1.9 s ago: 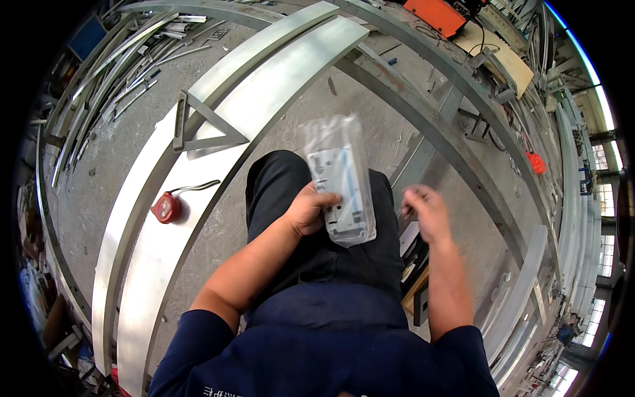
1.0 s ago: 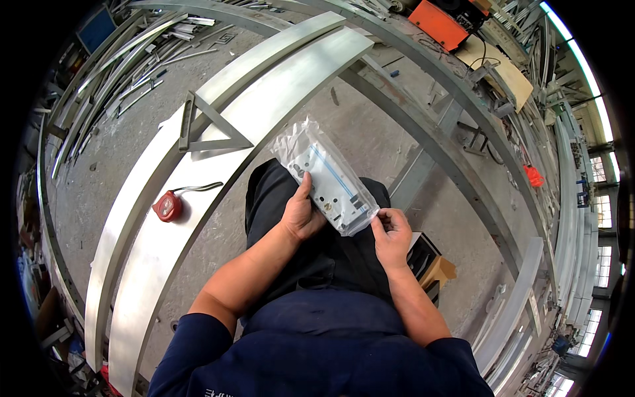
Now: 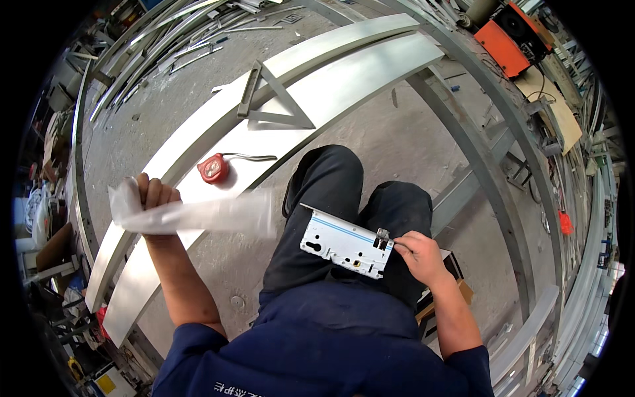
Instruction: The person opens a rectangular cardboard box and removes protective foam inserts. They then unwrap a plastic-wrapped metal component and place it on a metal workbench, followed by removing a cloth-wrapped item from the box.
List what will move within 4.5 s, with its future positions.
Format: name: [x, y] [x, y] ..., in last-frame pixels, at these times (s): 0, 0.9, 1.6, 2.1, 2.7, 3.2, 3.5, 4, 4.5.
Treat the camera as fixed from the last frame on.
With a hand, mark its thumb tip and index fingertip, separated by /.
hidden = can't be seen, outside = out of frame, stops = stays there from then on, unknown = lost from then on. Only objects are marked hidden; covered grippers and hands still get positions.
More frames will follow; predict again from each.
silver mortise lock body: [346, 245] [343, 242] [162, 209] [180, 198] [175, 209] [175, 209] hidden hidden hidden
clear plastic wrapper bag: [193, 213] [244, 252] [165, 279] [165, 281] [261, 257] [388, 217] [426, 204] [414, 308] [404, 298]
left hand: [134, 193]/[146, 202] [315, 265]/[323, 214] [169, 238]/[144, 216] [179, 226]/[161, 196] [272, 205]/[257, 210] [398, 149]/[389, 170] [431, 195]/[431, 192] [375, 159]/[379, 153] [348, 156]/[350, 150]
right hand: [397, 251]/[396, 244] [370, 234]/[369, 239] [399, 211]/[392, 209] [399, 210]/[393, 208] [368, 234]/[366, 209] [372, 240]/[362, 198] [427, 219]/[419, 218] [415, 318]/[419, 318] [393, 291]/[393, 297]

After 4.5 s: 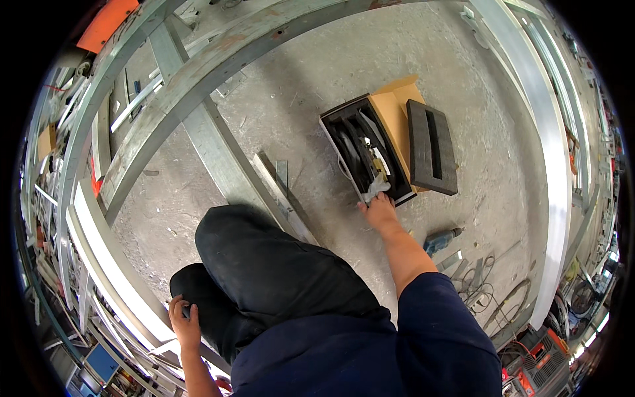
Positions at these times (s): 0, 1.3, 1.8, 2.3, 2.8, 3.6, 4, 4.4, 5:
clear plastic wrapper bag: [376, 189] hidden hidden hidden hidden [363, 197] stops
small bag of hardware with pink top: [369, 151] [369, 151] [364, 158] [365, 156] [362, 160] [360, 156] [360, 158] [365, 162] [389, 166]
left hand: [193, 308]/[187, 305] [190, 310]/[184, 309] [190, 309]/[184, 309] [190, 307]/[186, 309] [190, 308]/[186, 311] [185, 288]/[176, 284] [264, 162]/[257, 148] [264, 162]/[258, 153] [255, 160]/[252, 154]
right hand: [361, 206]/[373, 199] [364, 192]/[365, 194] [356, 178]/[369, 169] [351, 176]/[363, 171] [355, 180]/[380, 170] [357, 167]/[374, 166] [362, 161]/[371, 170] [370, 171]/[372, 171] [388, 179]/[391, 180]

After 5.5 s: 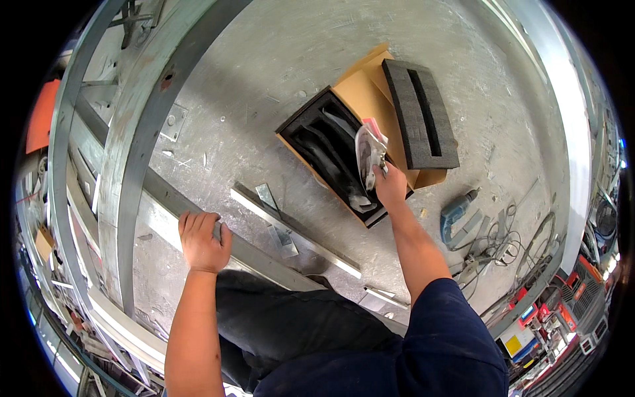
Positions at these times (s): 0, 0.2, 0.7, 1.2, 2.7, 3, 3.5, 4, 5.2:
small bag of hardware with pink top: [370, 152] [344, 154] [337, 146] [332, 142] [318, 147] stops
metal strike plate: hidden hidden hidden hidden [344, 143] [341, 140] [343, 136] [229, 233] [242, 216]
right hand: [375, 167]/[379, 164] [361, 164]/[365, 163] [346, 165]/[342, 161] [348, 148]/[348, 149] [338, 137]/[335, 136] [337, 142]/[336, 135] [349, 124]/[347, 118] [225, 241]/[217, 230] [357, 146]/[366, 144]

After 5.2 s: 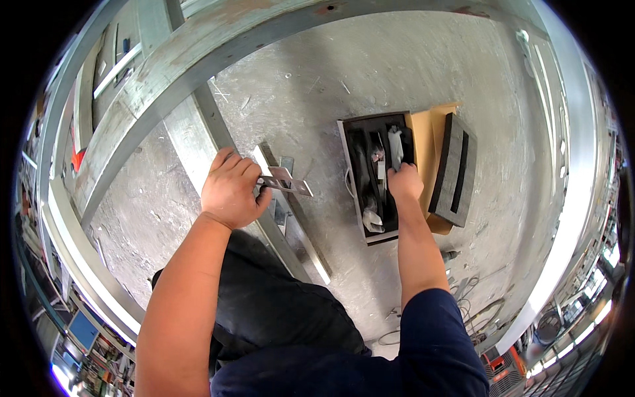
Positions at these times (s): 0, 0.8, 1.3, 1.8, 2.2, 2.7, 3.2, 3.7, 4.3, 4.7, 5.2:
metal strike plate: [286, 183] [287, 178] [195, 132] [127, 361] outside outside outside outside outside outside outside
grey cloth sleeve: [396, 149] [382, 176] [381, 244] [205, 373] outside outside outside outside outside [212, 393] outside
long black lock handle panel: hidden hidden hidden hidden hidden hidden hidden hidden [277, 379] [295, 369] [239, 364]
left hand: [264, 186]/[257, 178] [266, 183]/[255, 178] [228, 200]/[247, 194] [158, 370]/[161, 348] outside outside/[159, 388] outside outside/[145, 383] [172, 383]/[168, 376] [176, 384]/[171, 369] outside/[157, 382]
right hand: [395, 171]/[401, 173] [396, 195]/[406, 196] [399, 224]/[384, 214] [189, 383]/[187, 365] [241, 391]/[244, 380] [208, 393]/[208, 383] outside/[224, 379] [218, 396]/[219, 384] outside [194, 384]/[193, 377] [231, 378]/[225, 368]

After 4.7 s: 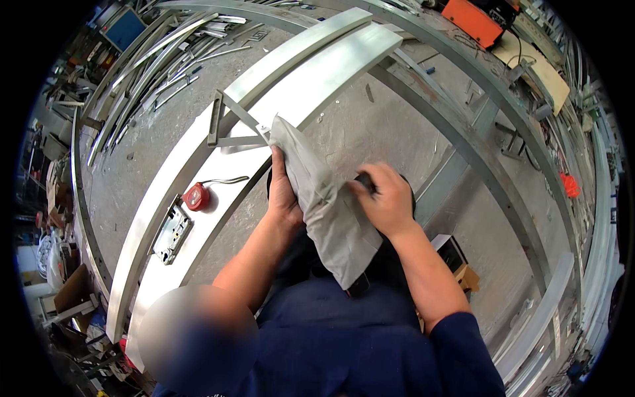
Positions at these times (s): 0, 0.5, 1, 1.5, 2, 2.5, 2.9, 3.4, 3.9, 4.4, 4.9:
metal strike plate: [217, 95] [199, 110] [281, 125] [355, 147] [317, 153] [371, 198] [372, 223] [372, 211] [376, 210] [402, 220] [405, 214]
grey cloth sleeve: [323, 203] [296, 161] [264, 171] [358, 179] [369, 215] [466, 223] [466, 274] [457, 261] [453, 271] [453, 271] hidden
long black lock handle panel: [358, 285] [377, 229] [375, 241] [342, 260] [335, 257] [335, 257] [335, 257] [335, 257] [335, 257] [335, 257] [333, 284]
left hand: [271, 146]/[312, 145] [231, 128]/[265, 115] [164, 127]/[181, 116] [352, 196]/[359, 192] [338, 194]/[340, 187] [362, 216]/[360, 217] [365, 233]/[360, 228] [371, 223]/[365, 221] [377, 224]/[371, 222] [392, 233]/[381, 226] [382, 242]/[371, 232]
right hand: [355, 183]/[365, 182] [360, 225]/[358, 217] [376, 259]/[369, 232] [370, 269]/[367, 246] [364, 224]/[354, 208] [447, 232]/[450, 227] [462, 277]/[464, 280] [446, 265]/[443, 272] [431, 285]/[422, 291] [435, 240]/[432, 248] [362, 280]/[352, 258]

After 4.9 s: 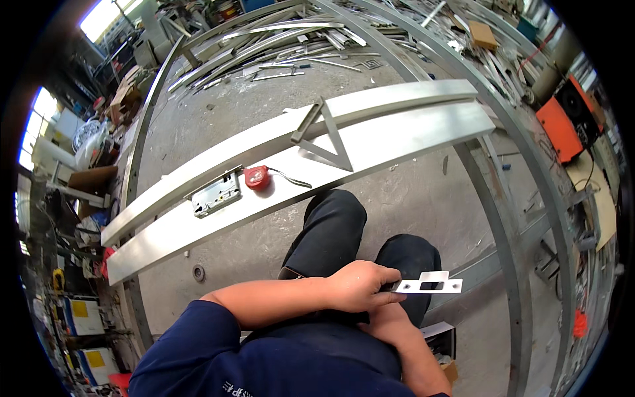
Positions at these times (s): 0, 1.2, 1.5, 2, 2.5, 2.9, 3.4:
metal strike plate: [429, 285] [294, 191] [305, 196] [386, 220] [513, 242] [525, 260] hidden
long black lock handle panel: [332, 316] [464, 290] stops
left hand: [398, 299]/[392, 287] [292, 216]/[295, 229] [306, 222]/[308, 235] [381, 249]/[397, 246] [285, 213]/[291, 211] [287, 215]/[291, 218] [383, 253]/[383, 243]
right hand: [359, 325]/[361, 302] [450, 290]/[461, 298] [449, 291]/[454, 304] [371, 273]/[366, 263] [517, 260]/[515, 260] [519, 264]/[525, 268] [403, 363]/[404, 362]

